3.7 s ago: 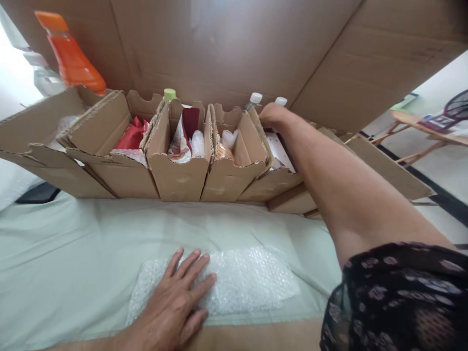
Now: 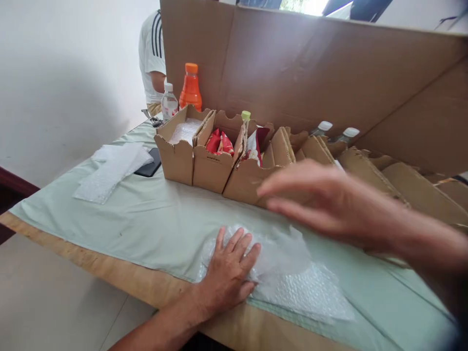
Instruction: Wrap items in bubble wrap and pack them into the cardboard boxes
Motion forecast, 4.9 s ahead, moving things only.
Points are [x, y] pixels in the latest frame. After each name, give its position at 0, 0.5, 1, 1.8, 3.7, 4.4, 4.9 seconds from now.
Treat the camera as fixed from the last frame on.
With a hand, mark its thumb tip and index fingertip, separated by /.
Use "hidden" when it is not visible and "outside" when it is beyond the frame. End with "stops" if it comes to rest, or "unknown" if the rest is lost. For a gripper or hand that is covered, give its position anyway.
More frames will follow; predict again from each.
cardboard box with red snack packets: [455, 195] [455, 195] [455, 195] [455, 195] [455, 195] outside outside
wide bubble wrap sheet: [282, 285] [252, 267] [289, 295] [245, 241] hidden hidden hidden
small bubble wrap piece: [184, 131] [184, 130] [338, 272] [248, 214] hidden hidden hidden
small bubble wrap piece: [282, 252] [264, 255] [266, 256] [235, 206] hidden hidden hidden
left hand: [256, 282]/[259, 247] [262, 284]/[258, 243] [243, 293]/[255, 248] [186, 243]/[192, 207] [198, 233]/[197, 205] [274, 313]/[290, 285] [276, 315]/[285, 282]

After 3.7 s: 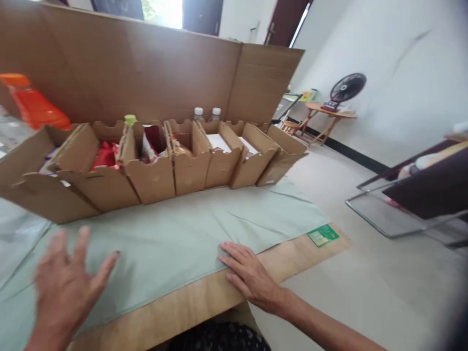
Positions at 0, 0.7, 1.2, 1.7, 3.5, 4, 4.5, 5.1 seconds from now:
cardboard box with red snack packets: [282, 156] [288, 162] [278, 184] [268, 176] stops
long bubble wrap strip: hidden hidden hidden hidden outside [176, 280] [215, 247] [224, 248]
left hand: [115, 254]/[85, 230] [216, 266]/[219, 238] [218, 266]/[217, 238] [247, 242]/[237, 209] unknown
right hand: [229, 276]/[218, 262] [296, 166]/[288, 166] [258, 162]/[257, 169] [324, 172]/[313, 175] unknown

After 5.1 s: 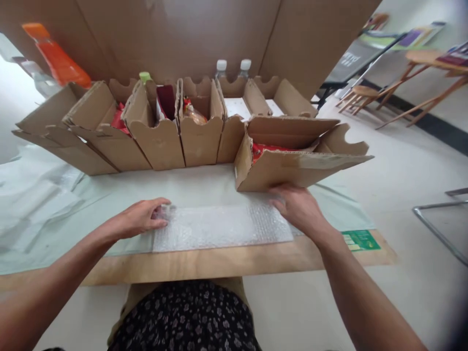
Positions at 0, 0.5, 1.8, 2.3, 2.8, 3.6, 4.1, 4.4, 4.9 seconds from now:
long bubble wrap strip: [223, 225] [227, 231] [227, 222] [208, 223] [205, 214] [116, 230] [119, 229] [124, 229] [59, 215]
left hand: [164, 220]/[168, 208] [186, 242]/[196, 219] [167, 229]/[162, 216] [126, 219]/[124, 200] [154, 235]/[157, 207] [70, 243]/[79, 248] [74, 245]/[77, 254] [79, 246]/[84, 252] outside
right hand: [274, 200]/[268, 198] [272, 224]/[262, 215] unknown

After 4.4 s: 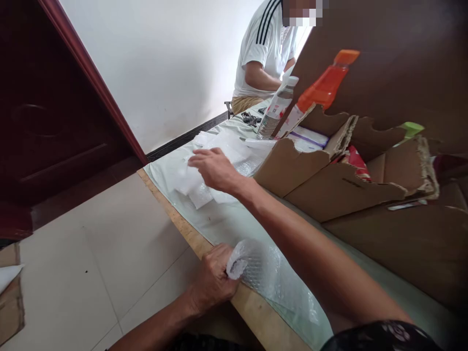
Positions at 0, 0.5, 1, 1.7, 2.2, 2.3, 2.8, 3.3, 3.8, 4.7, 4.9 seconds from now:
long bubble wrap strip: [271, 278] [246, 223] [246, 205] stops
short bubble wrap piece: hidden [325, 222] outside outside outside outside outside outside outside outside outside
left hand: [239, 262]/[237, 271] [213, 191]/[211, 193] unknown
right hand: [203, 168]/[190, 169] [405, 271]/[374, 259] outside outside outside outside outside outside outside outside outside

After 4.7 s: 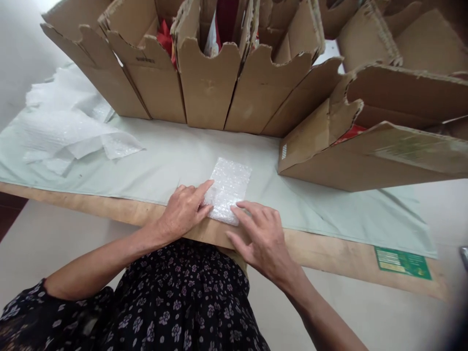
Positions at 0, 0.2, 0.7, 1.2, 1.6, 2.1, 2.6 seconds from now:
cardboard box with red snack packets: [377, 135] [377, 135] [377, 135] [377, 135] [377, 135] [377, 135] [440, 140]
short bubble wrap piece: [227, 191] [223, 192] [225, 189] [228, 199] [237, 231] [299, 235] outside
left hand: [208, 203]/[213, 183] [212, 214]/[215, 198] [212, 199]/[215, 191] [212, 204]/[211, 198] [240, 232]/[234, 229] [291, 242]/[292, 234] [358, 163]/[374, 169]
right hand: [230, 223]/[230, 207] [232, 217]/[221, 212] [232, 213]/[226, 206] [240, 199]/[233, 202] [245, 225]/[246, 205] [329, 235]/[325, 229] outside

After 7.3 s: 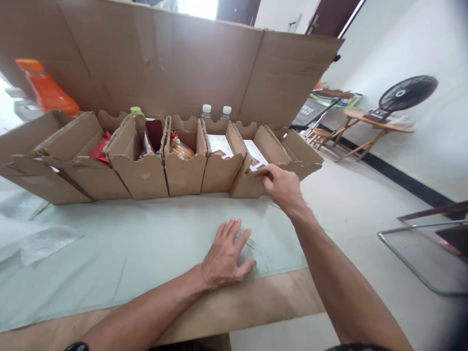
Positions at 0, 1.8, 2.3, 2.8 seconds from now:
cardboard box with white carton: [260, 163] [160, 202] [172, 202] [133, 211]
left hand: [250, 261]/[248, 230] [144, 239]/[144, 180] [161, 236]/[142, 180] [136, 252]/[136, 221]
right hand: [260, 175]/[256, 174] [175, 192]/[157, 198] unknown

